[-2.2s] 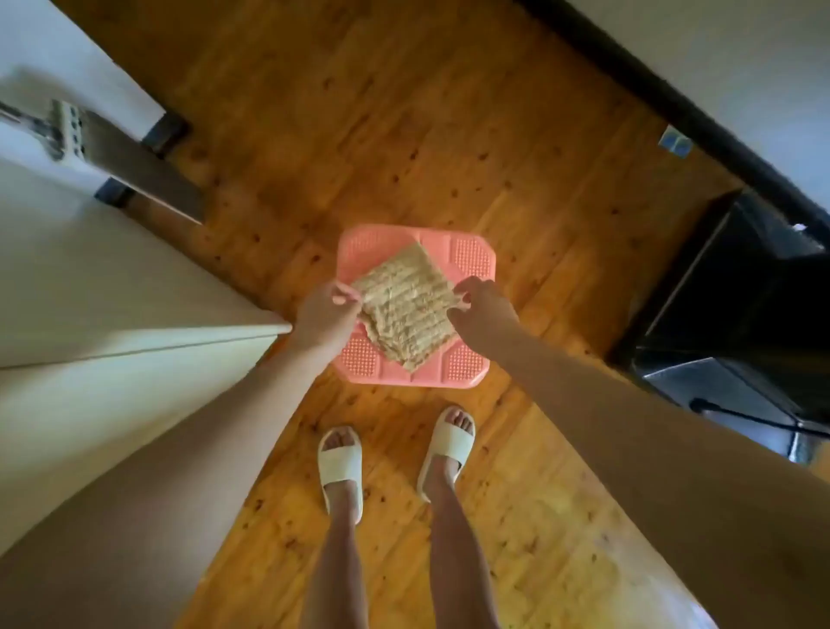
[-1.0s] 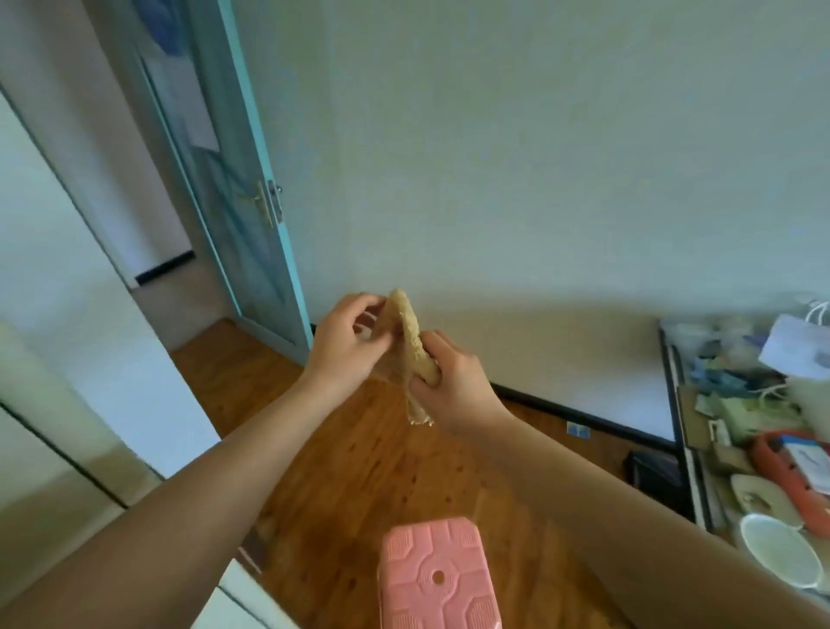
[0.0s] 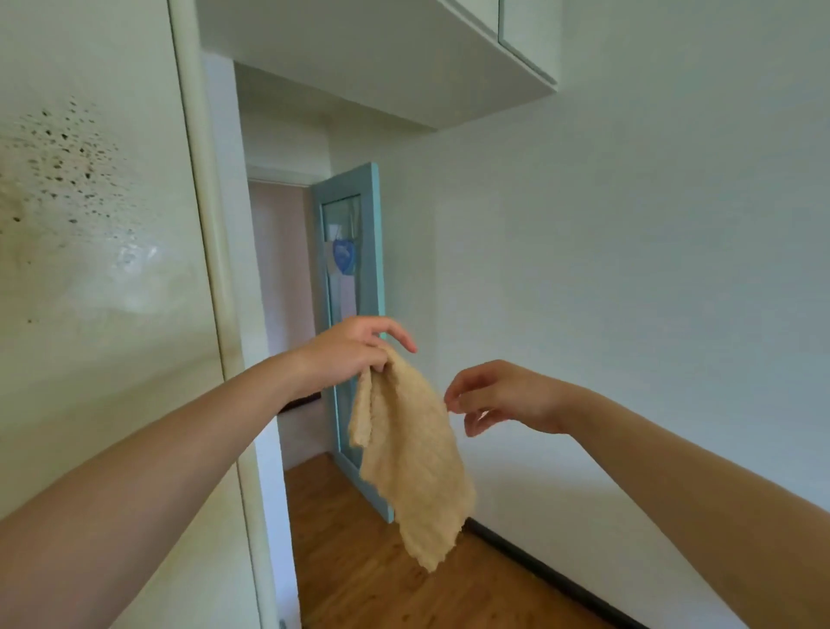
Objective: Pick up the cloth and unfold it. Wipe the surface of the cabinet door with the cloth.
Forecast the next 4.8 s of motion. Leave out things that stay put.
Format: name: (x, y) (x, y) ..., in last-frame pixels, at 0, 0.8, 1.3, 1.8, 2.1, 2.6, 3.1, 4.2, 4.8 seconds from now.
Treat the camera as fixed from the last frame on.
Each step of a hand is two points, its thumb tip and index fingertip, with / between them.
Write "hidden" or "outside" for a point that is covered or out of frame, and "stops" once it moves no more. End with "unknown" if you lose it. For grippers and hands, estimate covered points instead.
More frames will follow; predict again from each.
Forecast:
beige cleaning cloth: (411, 454) (67, 494) outside (64, 394) (128, 357) (137, 340) (120, 268) outside outside
left hand: (380, 364)/(416, 356) outside outside outside (15, 321)/(11, 301) (69, 344)/(57, 295) (103, 270)/(65, 215) outside outside
right hand: (450, 408)/(444, 409) (145, 393)/(143, 402) (118, 384)/(102, 391) (168, 318)/(164, 318) (195, 308)/(203, 290) (196, 315)/(191, 291) (154, 255)/(168, 205) outside outside

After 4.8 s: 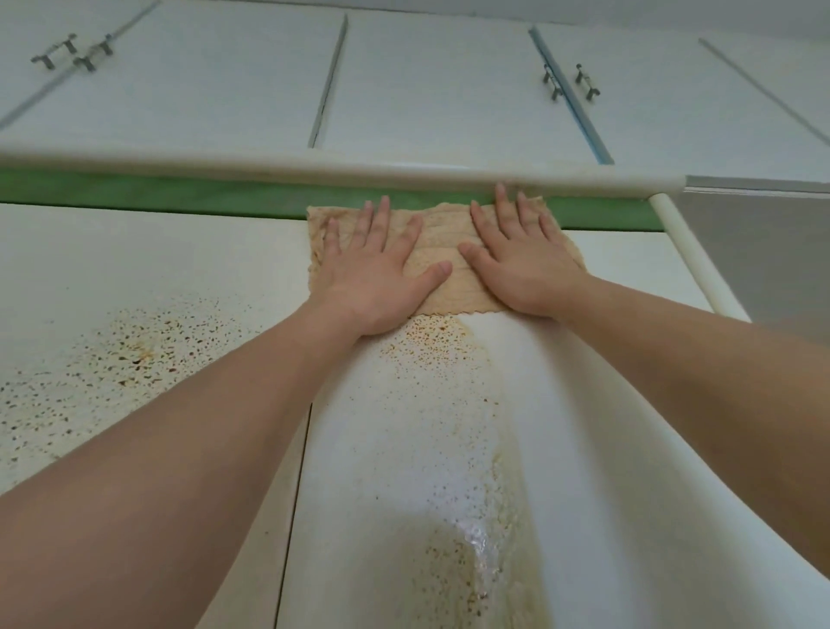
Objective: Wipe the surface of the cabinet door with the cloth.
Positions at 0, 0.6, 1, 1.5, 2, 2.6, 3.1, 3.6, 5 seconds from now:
beige cleaning cloth: (445, 259) (416, 342) (443, 492) outside outside outside hidden outside outside
left hand: (448, 261)/(417, 210) (414, 353)/(387, 282) (441, 535)/(399, 420) outside outside outside unknown
right hand: (465, 242)/(474, 199) (438, 329)/(449, 271) (473, 482)/(477, 391) outside outside outside outside outside/(277, 557) outside

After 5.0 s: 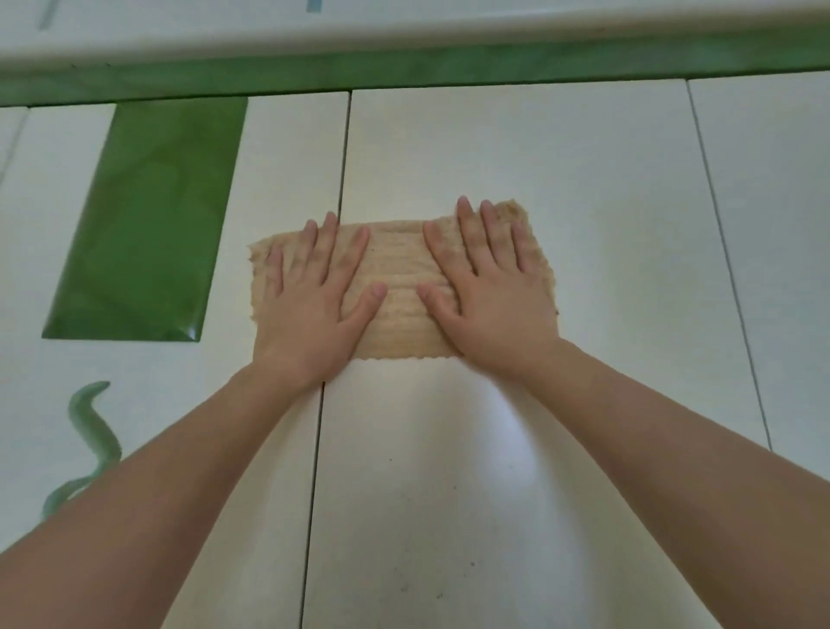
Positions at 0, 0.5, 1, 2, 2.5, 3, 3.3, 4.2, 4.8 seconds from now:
beige cleaning cloth: (401, 288) outside outside (613, 609) outside outside outside outside outside
left hand: (377, 284)/(360, 226) outside/(295, 619) outside (591, 614)/(560, 524) outside outside outside outside outside
right hand: (429, 283)/(435, 222) outside/(397, 604) outside (668, 608)/(667, 517) outside outside outside outside outside

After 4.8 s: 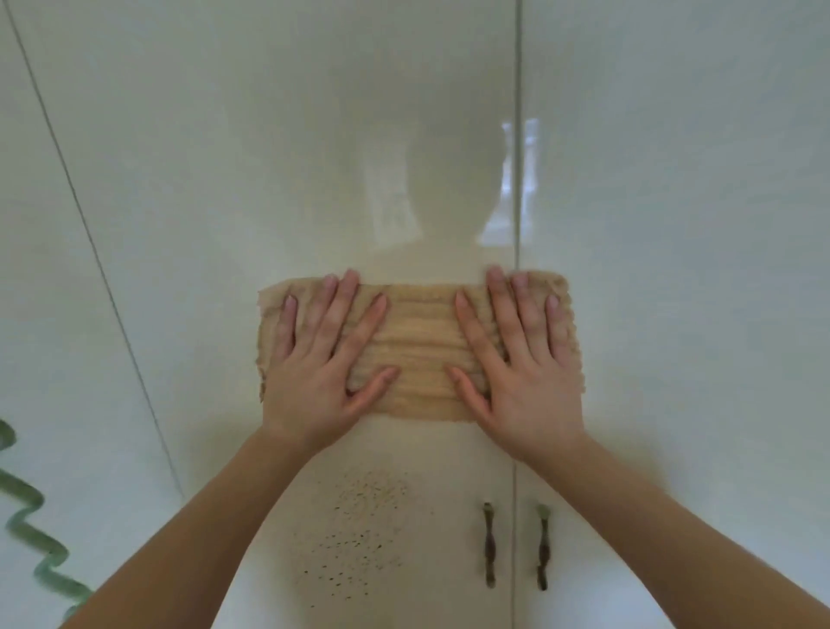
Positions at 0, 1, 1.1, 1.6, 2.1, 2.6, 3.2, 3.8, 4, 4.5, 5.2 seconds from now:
beige cleaning cloth: (421, 349) (231, 419) (261, 468) (214, 260) outside outside outside outside outside outside outside
left hand: (389, 358)/(372, 293) (219, 427)/(194, 372) (250, 479)/(235, 425) (216, 240)/(233, 173) outside outside outside outside outside outside outside
right hand: (457, 358)/(471, 291) (292, 427)/(269, 371) (310, 472)/(285, 419) (228, 226)/(237, 151) unknown

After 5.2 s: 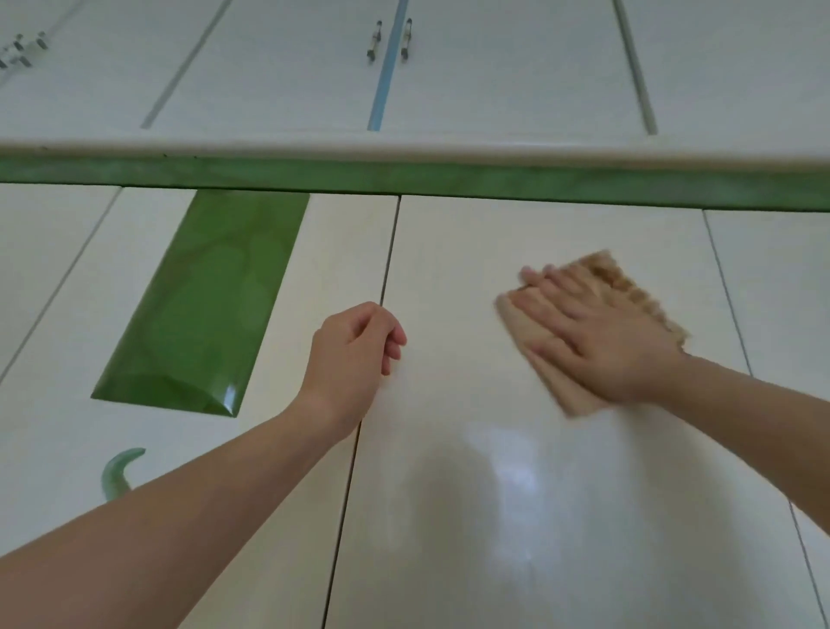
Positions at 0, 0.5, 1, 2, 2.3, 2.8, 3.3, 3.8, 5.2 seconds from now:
beige cleaning cloth: (590, 332) (698, 317) (775, 360) outside outside outside outside outside outside
left hand: (379, 323)/(399, 347) (487, 324)/(502, 354) (590, 312)/(608, 338) (821, 302)/(819, 327) outside (829, 287)/outside outside outside (630, 429)/(636, 481)
right hand: (527, 337)/(505, 290) (643, 316)/(615, 269) (731, 378)/(679, 326) outside/(782, 285) outside outside outside outside outside

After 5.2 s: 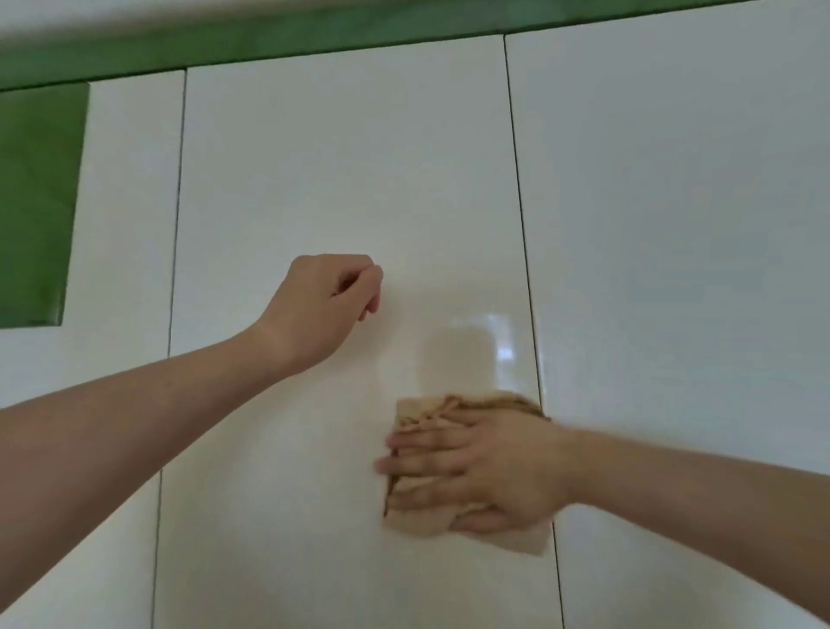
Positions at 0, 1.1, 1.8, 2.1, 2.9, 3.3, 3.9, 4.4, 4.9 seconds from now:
beige cleaning cloth: (464, 469) (253, 621) (226, 504) (161, 584) (151, 570) outside outside outside (463, 569)
left hand: (368, 271)/(367, 314) (150, 355)/(155, 397) (80, 406)/(83, 448) (77, 409)/(90, 447) outside (99, 466)/(98, 511) (190, 466)/(203, 481) (277, 479)/(289, 494) (307, 449)/(320, 468)
right hand: (450, 510)/(396, 484) outside (195, 536)/(155, 497) outside/(76, 602) (132, 599)/(82, 568) outside outside outside (447, 601)/(406, 529)

